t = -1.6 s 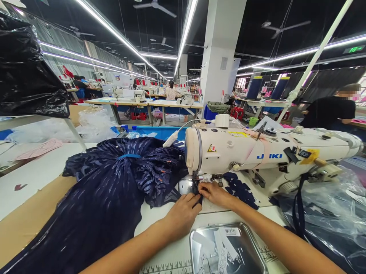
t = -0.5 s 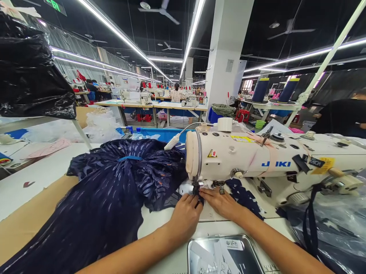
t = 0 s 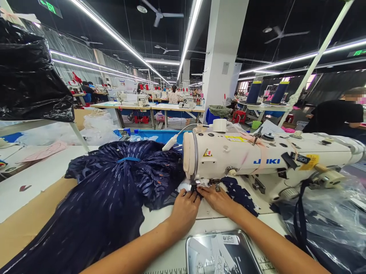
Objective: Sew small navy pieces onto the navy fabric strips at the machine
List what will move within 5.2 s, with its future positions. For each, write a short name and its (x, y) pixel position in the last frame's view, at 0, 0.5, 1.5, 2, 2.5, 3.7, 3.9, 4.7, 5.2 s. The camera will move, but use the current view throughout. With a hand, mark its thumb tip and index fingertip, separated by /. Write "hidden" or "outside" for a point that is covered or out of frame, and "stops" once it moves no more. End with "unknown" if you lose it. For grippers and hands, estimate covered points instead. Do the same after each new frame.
bundle of navy fabric strips with blue tie: (118, 183) (118, 183) (118, 183) (118, 183) (118, 183) (118, 183) (118, 183) (113, 189) (113, 188)
navy fabric strip: (193, 193) (187, 191) (189, 190) (188, 189) (181, 182) (184, 180) (184, 179) hidden hidden
left hand: (196, 202)/(199, 198) (182, 200)/(192, 198) (180, 204)/(193, 199) (178, 196)/(193, 194) (182, 193)/(185, 190) (184, 187)/(190, 185) (184, 186)/(189, 184) (131, 229)/(130, 233) (170, 207)/(172, 208)
right hand: (204, 194)/(196, 191) (199, 201)/(195, 199) (201, 201)/(195, 198) (200, 199)/(194, 193) (198, 187)/(197, 189) (201, 191)/(197, 188) (199, 191)/(196, 188) (158, 204)/(157, 190) (170, 198)/(165, 192)

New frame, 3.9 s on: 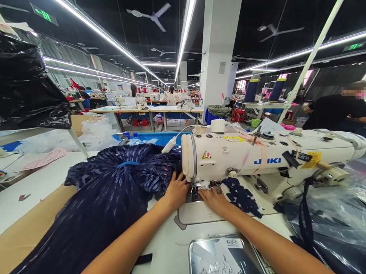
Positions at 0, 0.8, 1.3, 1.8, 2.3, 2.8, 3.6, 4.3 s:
bundle of navy fabric strips with blue tie: (117, 186) (113, 196) (114, 193) stops
navy fabric strip: hidden hidden (176, 225) (174, 236) (167, 208) (172, 209) (173, 206) (173, 206)
small navy fabric piece: hidden hidden hidden hidden (213, 207) (210, 209) (199, 200) (199, 202)
left hand: (186, 189)/(191, 187) (134, 236)/(132, 240) (173, 212)/(175, 212) (178, 217)/(172, 222) (195, 212)/(195, 217) (193, 226)/(201, 216) (193, 223)/(197, 221) (193, 220)/(201, 214)
right hand: (201, 193)/(198, 190) (160, 209)/(158, 194) (172, 202)/(166, 196) (236, 206)/(230, 212) (214, 199)/(207, 203) (212, 211)/(208, 212) (200, 199)/(201, 203) (207, 203)/(199, 202)

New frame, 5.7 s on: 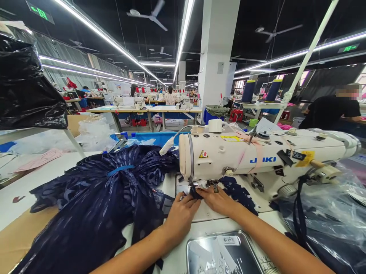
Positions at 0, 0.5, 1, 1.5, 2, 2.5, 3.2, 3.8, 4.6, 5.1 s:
navy fabric strip: (169, 203) (165, 199) (164, 200) (163, 199) (162, 197) (161, 194) (163, 187) (166, 184) hidden hidden
left hand: (192, 208)/(201, 204) (187, 201)/(195, 200) (186, 210)/(194, 202) (183, 209)/(193, 202) (181, 206)/(193, 199) (186, 197)/(187, 197) (181, 194)/(187, 188) (182, 188)/(188, 184) (142, 215)/(154, 212) (132, 230)/(139, 220)
right hand: (204, 196)/(195, 192) (200, 200)/(194, 197) (201, 202)/(196, 200) (199, 205)/(195, 201) (200, 204)/(194, 197) (198, 187)/(194, 187) (199, 193)/(196, 194) (200, 193)/(197, 193) (214, 208)/(214, 215) (224, 194)/(222, 195)

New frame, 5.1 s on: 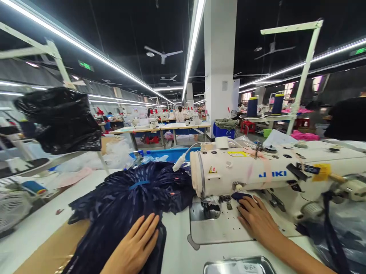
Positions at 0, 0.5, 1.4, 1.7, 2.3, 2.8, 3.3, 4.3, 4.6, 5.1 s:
navy fabric strip: hidden (190, 249) (208, 217) (208, 218) (208, 216) (208, 215) (208, 213) (201, 209) stops
small navy fabric piece: hidden (227, 221) (223, 212) (213, 214) (212, 216) (213, 218) (212, 215) (207, 208) stops
left hand: (152, 241)/(158, 233) (189, 266)/(177, 273) (202, 243)/(214, 232) (204, 241)/(213, 234) (203, 240)/(212, 238) (208, 232)/(213, 229) (211, 228)/(213, 225) (197, 217)/(206, 216) (198, 223)/(211, 219) (199, 228)/(210, 218)
right hand: (240, 211)/(238, 212) (227, 220)/(224, 223) (225, 213)/(225, 216) (218, 214)/(217, 217) (213, 215)/(213, 219) (220, 217)/(210, 214) (222, 215)/(210, 210) (214, 219)/(208, 215) (216, 218)/(208, 217) (217, 217)/(210, 218)

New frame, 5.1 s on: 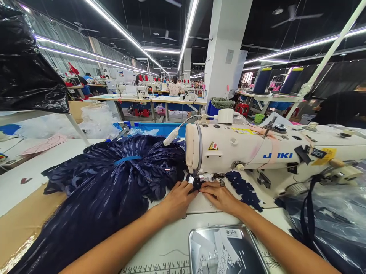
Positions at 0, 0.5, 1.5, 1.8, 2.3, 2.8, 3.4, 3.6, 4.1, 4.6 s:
navy fabric strip: (192, 186) (192, 185) (190, 183) (187, 180) (181, 173) (183, 171) (182, 169) (183, 171) hidden hidden
left hand: (186, 201)/(197, 193) (184, 198)/(197, 194) (184, 194)/(195, 191) (184, 189)/(194, 186) (186, 185)/(189, 179) (188, 183)/(190, 179) (189, 178)/(191, 177) (188, 191)/(189, 184) (117, 232)/(138, 215) (173, 216)/(169, 218)
right hand: (205, 193)/(198, 193) (204, 195)/(199, 196) (201, 195)/(197, 190) (204, 181)/(198, 181) unknown

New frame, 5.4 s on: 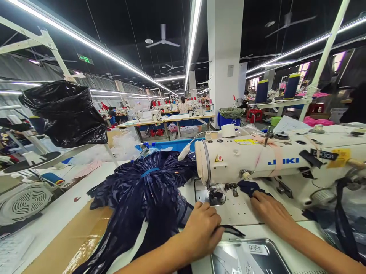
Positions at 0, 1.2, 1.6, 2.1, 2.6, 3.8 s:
navy fabric strip: (192, 216) (194, 210) (194, 210) (193, 209) (194, 207) (192, 206)
small navy fabric piece: (252, 195) (231, 206) (222, 205) (219, 204) (220, 207) (218, 205)
left hand: (222, 233)/(215, 234) (212, 226)/(222, 218) (214, 224)/(221, 218) (213, 227)/(220, 224) (217, 226)/(220, 222) (213, 218)/(219, 215)
right hand: (262, 202)/(257, 209) (229, 201)/(225, 202) (228, 212)/(228, 214) (224, 203)/(218, 203) (222, 199)/(223, 206) (226, 203)/(215, 200)

